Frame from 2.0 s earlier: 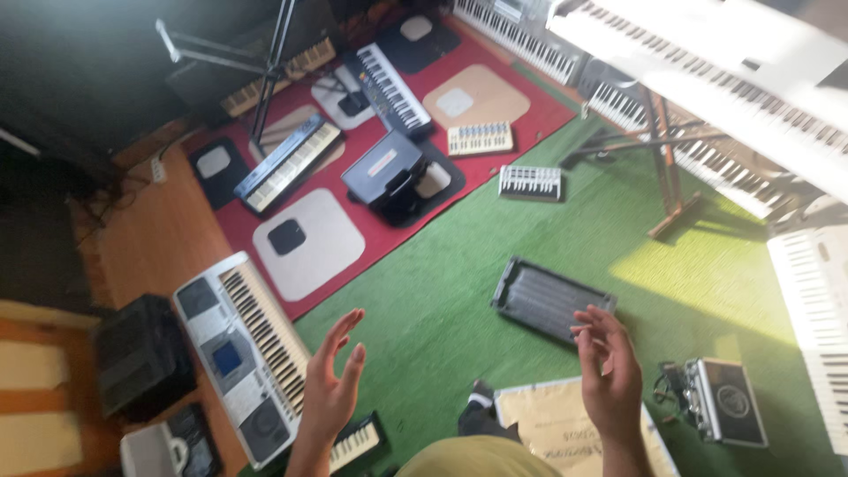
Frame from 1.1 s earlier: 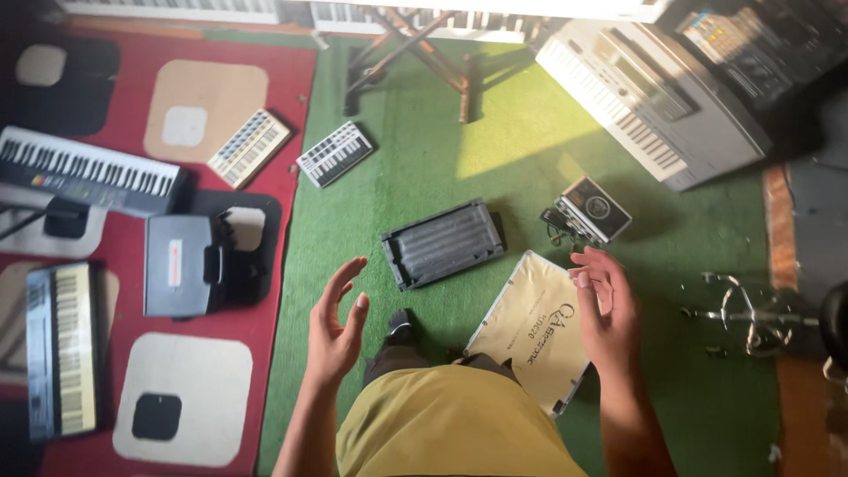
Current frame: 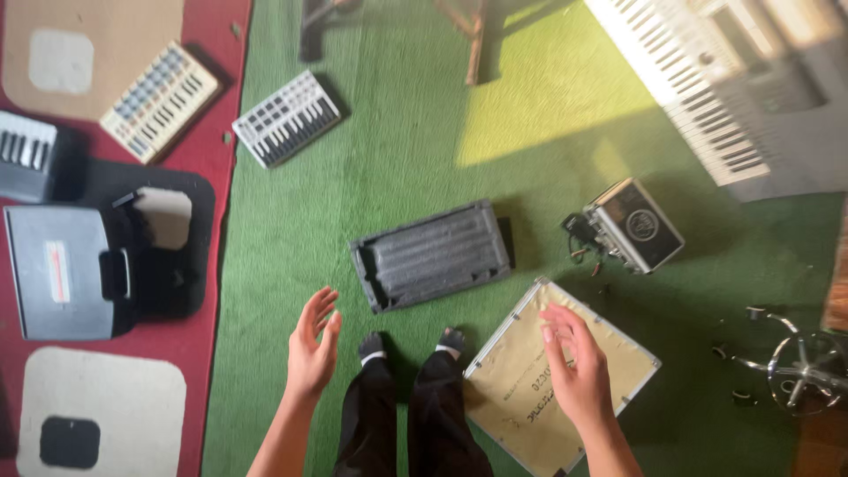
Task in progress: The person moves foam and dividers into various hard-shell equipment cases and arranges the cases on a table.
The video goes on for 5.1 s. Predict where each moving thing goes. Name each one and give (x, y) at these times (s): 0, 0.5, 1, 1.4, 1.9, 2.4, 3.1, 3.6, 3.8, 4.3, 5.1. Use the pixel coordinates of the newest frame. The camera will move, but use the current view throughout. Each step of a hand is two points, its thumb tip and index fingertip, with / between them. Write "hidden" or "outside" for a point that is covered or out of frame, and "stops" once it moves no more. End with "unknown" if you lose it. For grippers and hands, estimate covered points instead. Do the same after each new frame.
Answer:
dark gray foam tray: (431, 256) (431, 256) (436, 252) (434, 276) (409, 330) (431, 380) outside outside outside outside outside
left hand: (336, 315)/(327, 289) (363, 291)/(350, 282) (381, 279)/(347, 276) (368, 292)/(354, 291) (313, 348)/(300, 334) (213, 438)/(202, 395) outside outside/(233, 457) outside/(206, 386) outside/(348, 339) outside
right hand: (547, 332)/(551, 307) (505, 264)/(510, 253) (488, 252)/(502, 238) (495, 270)/(502, 262) (509, 336)/(515, 322) (635, 413)/(633, 374) outside outside outside outside outside

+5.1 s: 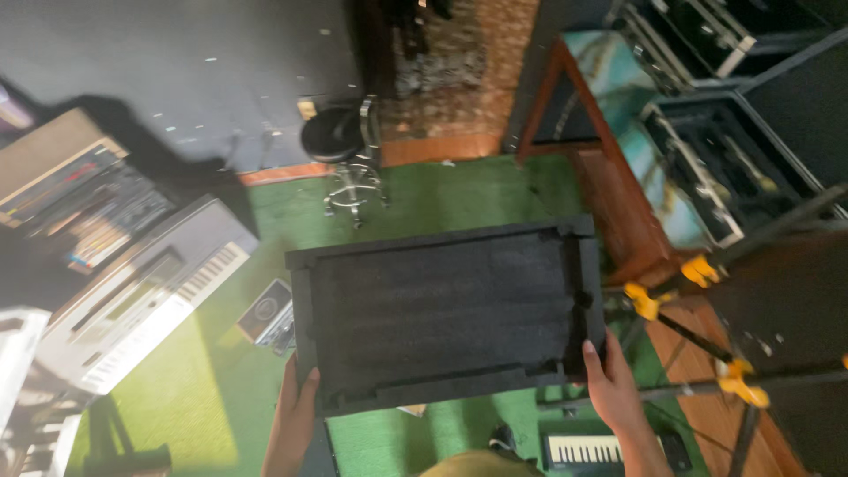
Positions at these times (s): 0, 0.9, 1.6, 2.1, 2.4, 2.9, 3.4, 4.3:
dark gray foam tray: (445, 315) (562, 257) (546, 139) (584, 109) (615, 99) (661, 89) (710, 77) (749, 120)
left hand: (313, 371)/(302, 346) (446, 275)/(425, 262) (444, 150)/(429, 135) (485, 117)/(472, 103) (514, 111)/(503, 96) (565, 84)/(558, 69) (626, 50)/(629, 40) (674, 83)/(681, 77)
right hand: (586, 340)/(589, 320) (688, 318)/(697, 310) (640, 189)/(667, 175) (672, 161)/(691, 152) (699, 153)/(727, 141) (724, 146)/(764, 137) (737, 140)/(777, 135) (763, 183)/(795, 188)

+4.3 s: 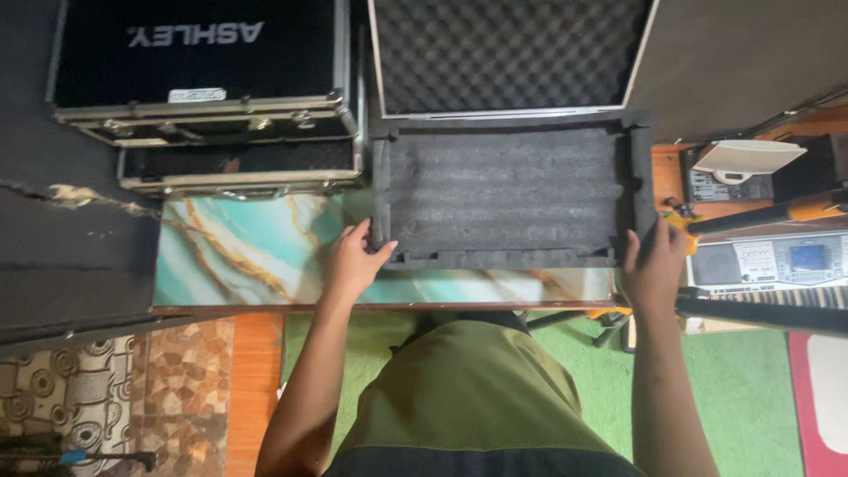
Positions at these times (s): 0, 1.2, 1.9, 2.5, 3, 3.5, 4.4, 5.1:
left hand: (393, 244)/(373, 220) (417, 216)/(398, 191) (485, 186)/(474, 152) (501, 180)/(494, 145) (501, 178)/(493, 142) (494, 178)/(483, 139) (478, 177)/(466, 140) (479, 176)/(465, 138)
right hand: (631, 234)/(660, 211) (608, 213)/(632, 174) (539, 178)/(555, 144) (519, 172)/(536, 138) (517, 171)/(543, 137) (519, 171)/(544, 138) (537, 168)/(550, 136) (537, 168)/(551, 135)

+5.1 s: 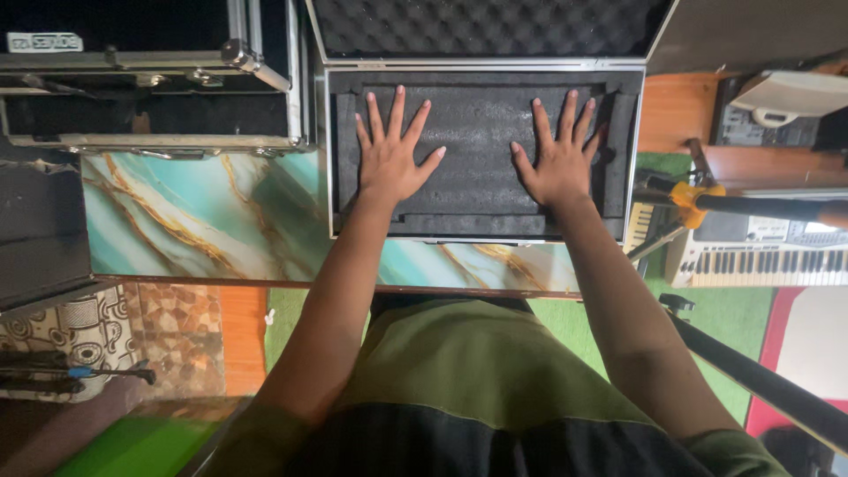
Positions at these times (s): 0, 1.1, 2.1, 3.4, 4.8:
dark gray foam tray: (482, 154) (483, 165) (481, 176) (481, 176) hidden
left hand: (442, 152)/(427, 100) (432, 167)/(403, 115) (288, 258)/(309, 168) outside outside
right hand: (515, 147)/(540, 101) (563, 169)/(611, 117) (634, 356)/(691, 307) outside outside

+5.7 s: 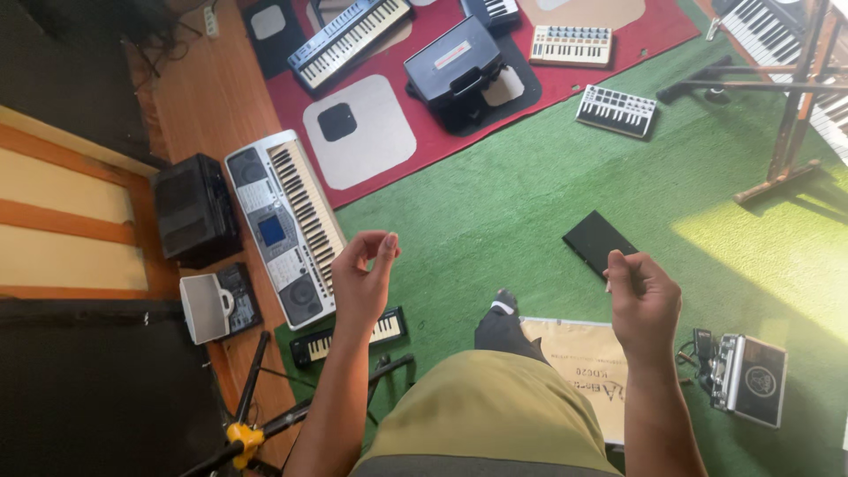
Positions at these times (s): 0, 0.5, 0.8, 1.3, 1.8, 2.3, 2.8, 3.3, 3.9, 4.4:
flat black rectangular box: (603, 248) (603, 248) (603, 248) (603, 248) (603, 248) (603, 248) (603, 248) (603, 248) (615, 259) (611, 264)
left hand: (392, 241)/(395, 242) (524, 131)/(524, 122) (625, 74)/(628, 69) outside/(786, 7) outside outside/(843, 64) (739, 141)/(729, 129) (640, 188)/(635, 181) (608, 221)/(588, 208) (600, 222)/(585, 211)
right hand: (614, 256)/(609, 275) (767, 184)/(761, 174) (845, 186)/(836, 176) outside outside outside (823, 243)/(843, 239) (735, 266)/(739, 268) (683, 289)/(676, 297) (661, 284)/(664, 287)

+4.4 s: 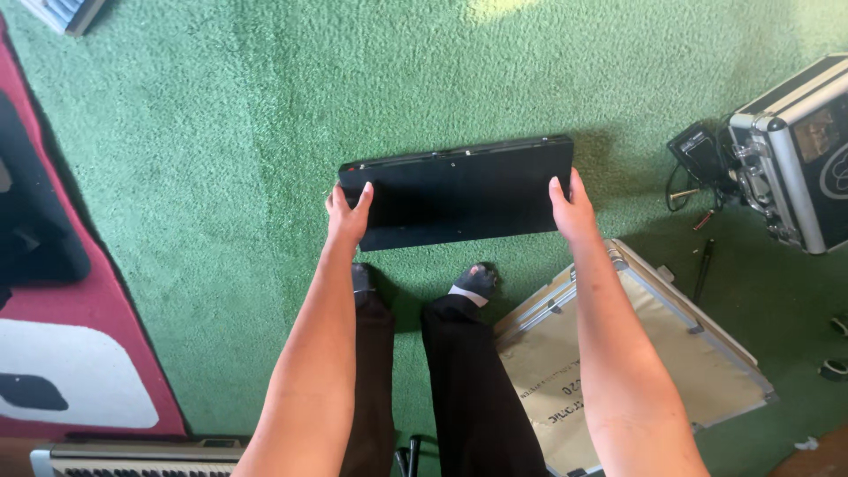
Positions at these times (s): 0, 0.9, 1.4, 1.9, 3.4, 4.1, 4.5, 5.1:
flat black rectangular box: (458, 195) outside hidden hidden hidden outside outside outside
left hand: (371, 186)/(337, 177) outside unknown
right hand: (552, 176)/(560, 158) outside unknown

